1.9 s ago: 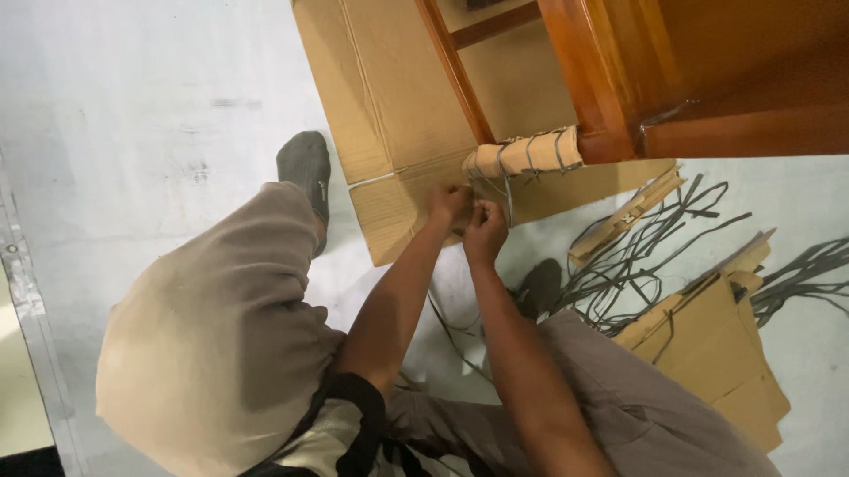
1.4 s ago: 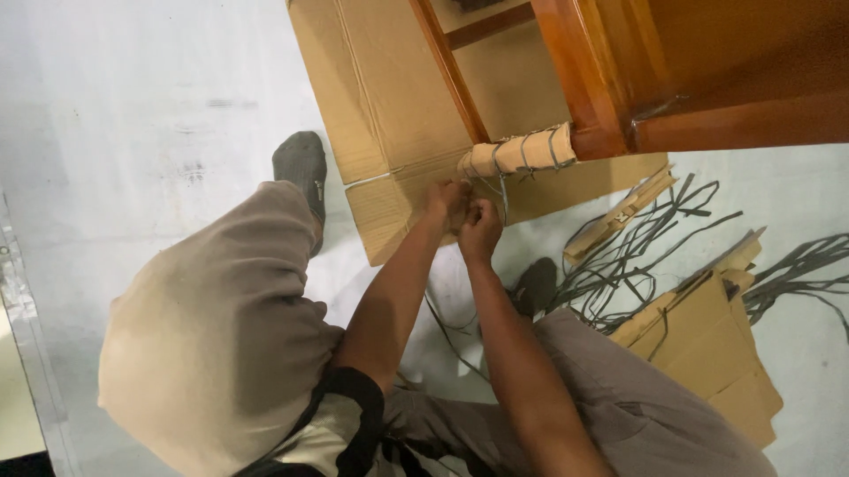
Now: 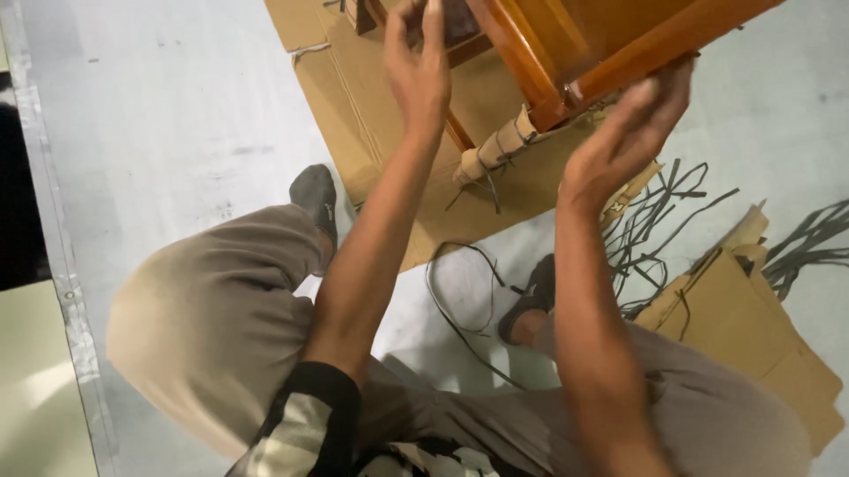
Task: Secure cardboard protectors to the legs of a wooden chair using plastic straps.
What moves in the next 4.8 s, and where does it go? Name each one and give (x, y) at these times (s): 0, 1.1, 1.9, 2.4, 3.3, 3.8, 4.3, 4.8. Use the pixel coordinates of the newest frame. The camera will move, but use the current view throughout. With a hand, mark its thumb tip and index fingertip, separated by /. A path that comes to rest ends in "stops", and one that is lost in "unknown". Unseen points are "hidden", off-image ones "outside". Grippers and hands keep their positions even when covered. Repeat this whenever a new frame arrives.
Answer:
varnished wooden chair: (570, 53) (591, 42) (489, 37) (496, 80) (491, 88) stops
long folded cardboard strip: (631, 189) (631, 189) (631, 189) (631, 189) (547, 228) (546, 230) (481, 217) (453, 241)
left hand: (436, 17)/(432, 5) outside (444, 46)/(420, 43) (460, 131)/(423, 101) (399, 269)/(398, 267) (408, 266)/(408, 262) (422, 246)/(419, 241) (423, 260)/(422, 247)
right hand: (637, 103)/(678, 63) (670, 61)/(710, 36) (674, 91)/(675, 81) (665, 132)/(660, 104) (501, 266)/(503, 262) (509, 263)/(510, 258) (431, 259)/(434, 251) (385, 284)/(382, 267)

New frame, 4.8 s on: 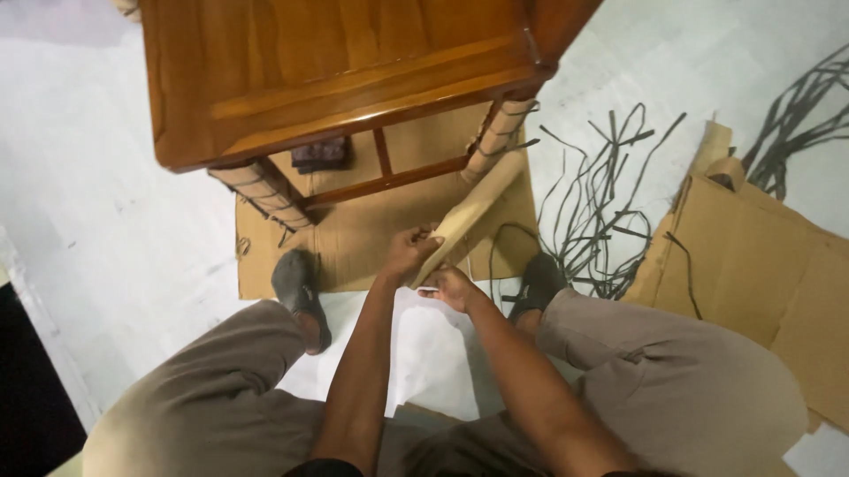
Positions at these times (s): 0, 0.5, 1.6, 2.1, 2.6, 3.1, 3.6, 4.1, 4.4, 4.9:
long folded cardboard strip: (468, 216) (453, 214) (418, 194) (399, 179) (397, 182) (393, 185) (388, 196) stops
left hand: (443, 241)/(439, 232) (434, 244)/(432, 235) (407, 205)/(393, 195) (382, 179)/(383, 175) (395, 199)/(388, 180) (394, 212)/(372, 174) (439, 271)/(438, 250) (460, 307)/(467, 287) (469, 321)/(479, 296) (474, 324)/(484, 304)
right hand: (427, 278)/(419, 265) (449, 248)/(444, 239) (417, 203)/(417, 211) (438, 183)/(439, 198) (450, 173)/(453, 183) (473, 220)/(473, 225) (525, 255)/(529, 247) (524, 269)/(524, 258) (511, 269)/(509, 260) (532, 267)/(543, 261)

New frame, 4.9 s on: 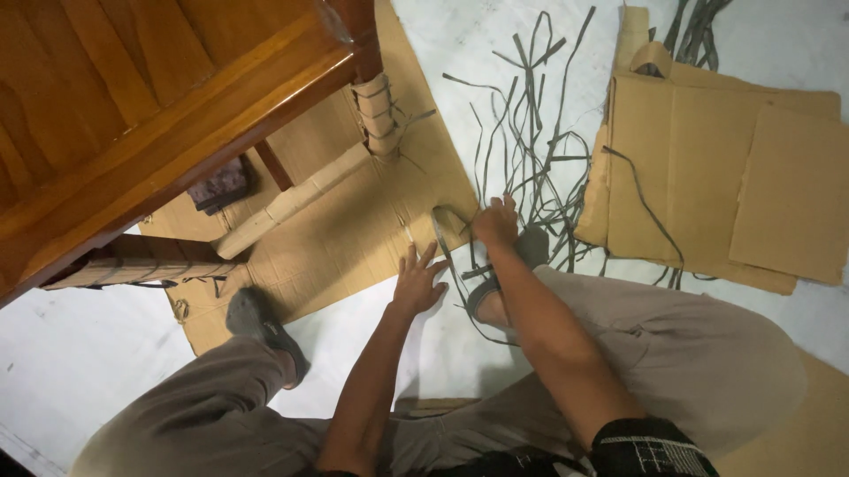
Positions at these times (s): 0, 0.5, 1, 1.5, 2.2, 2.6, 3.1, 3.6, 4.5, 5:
long folded cardboard strip: (293, 200) (293, 200) (293, 200) (293, 200) (304, 199) (318, 196) (318, 194) (314, 197) (301, 193) (299, 193)
dark plastic strap: (479, 159) (504, 176) (400, 211) (379, 227) (412, 222) (412, 233) (396, 211) (376, 186) (380, 169) (380, 155)
left hand: (444, 286)/(448, 263) (443, 284)/(448, 264) (401, 213)/(403, 211) (394, 215)/(392, 212) (373, 186)/(372, 166) (380, 175)/(368, 152) (386, 180)/(374, 162) (379, 167)/(374, 169) (373, 150)/(370, 158) (379, 153)/(372, 160)
right hand: (485, 211)/(495, 201) (499, 206)/(509, 192) (413, 216)/(417, 216) (400, 201)/(399, 205) (413, 213)/(414, 217) (414, 215)/(422, 213) (396, 168)/(397, 177) (387, 155)/(387, 170) (397, 177)/(397, 174) (395, 140)/(395, 144)

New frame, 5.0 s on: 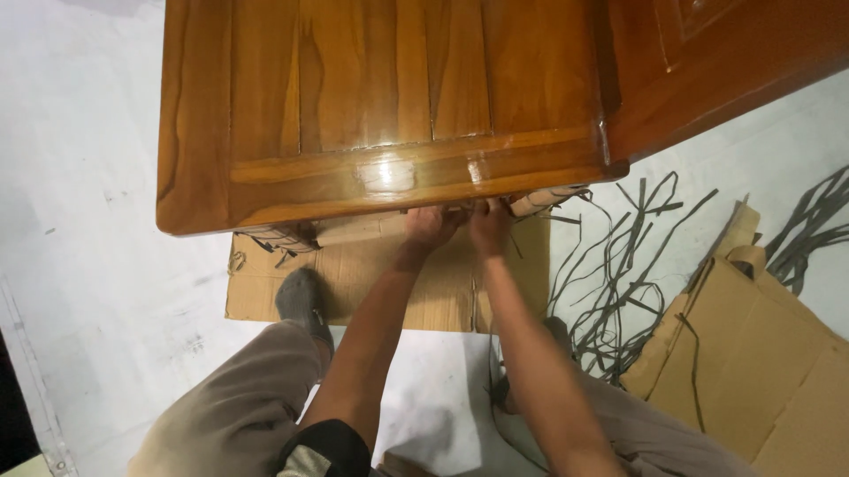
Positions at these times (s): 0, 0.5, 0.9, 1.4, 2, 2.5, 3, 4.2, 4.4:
left hand: (469, 210)/(459, 213) (472, 215)/(450, 218) (466, 215)/(452, 213) (467, 210)/(453, 206) (460, 206)/(451, 202) (449, 208)/(454, 189) (463, 204)/(456, 199) (466, 209)/(457, 204) (462, 215)/(459, 208)
right hand: (483, 201)/(479, 203) (473, 193)/(477, 188) (470, 190)/(473, 204) (469, 179)/(473, 186) (483, 226)/(479, 223) (458, 227)/(464, 223) (461, 227)/(460, 230) (461, 223)/(462, 222) (465, 229)/(468, 230)

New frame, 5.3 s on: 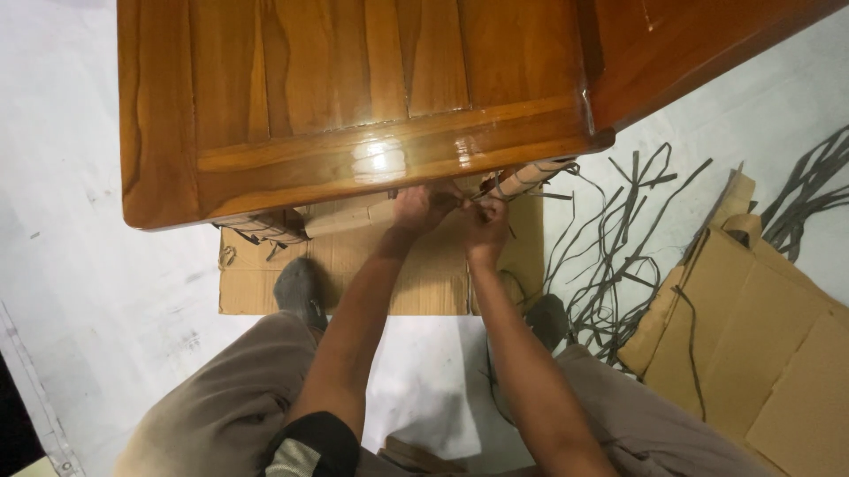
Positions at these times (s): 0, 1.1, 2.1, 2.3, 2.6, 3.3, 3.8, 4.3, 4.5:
left hand: (466, 200)/(456, 201) (459, 201)/(462, 195) (470, 201)/(462, 196) (471, 196)/(460, 192) (444, 193)/(445, 186) (448, 189)/(441, 192) (464, 190)/(454, 192) (460, 196)/(457, 193) (457, 201)/(459, 194)
right hand: (471, 202)/(481, 204) (465, 206)/(463, 199) (468, 203)/(469, 204) (465, 203)/(469, 200) (465, 214)/(469, 208) (462, 212)/(465, 212) (459, 204)/(462, 197) stops

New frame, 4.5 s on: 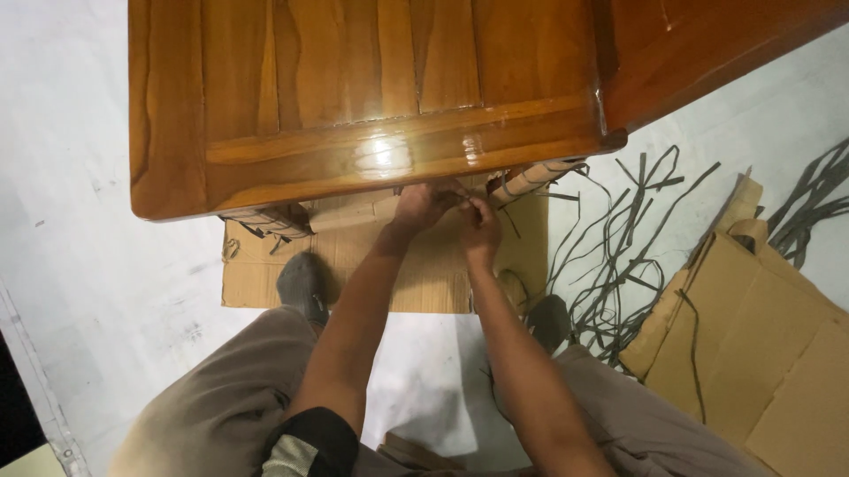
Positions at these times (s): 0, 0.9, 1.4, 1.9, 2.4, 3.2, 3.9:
left hand: (463, 201)/(465, 194) (464, 199)/(456, 197) (464, 196)/(456, 196) (462, 196)/(457, 192) (462, 198)/(462, 194) (458, 196)/(454, 190) (448, 189)/(449, 186)
right hand: (467, 205)/(468, 200) (469, 203)/(467, 196) (464, 204)/(464, 197) (469, 201)/(468, 195) (465, 203)/(463, 195) (463, 218)/(463, 213) (477, 255)/(476, 253)

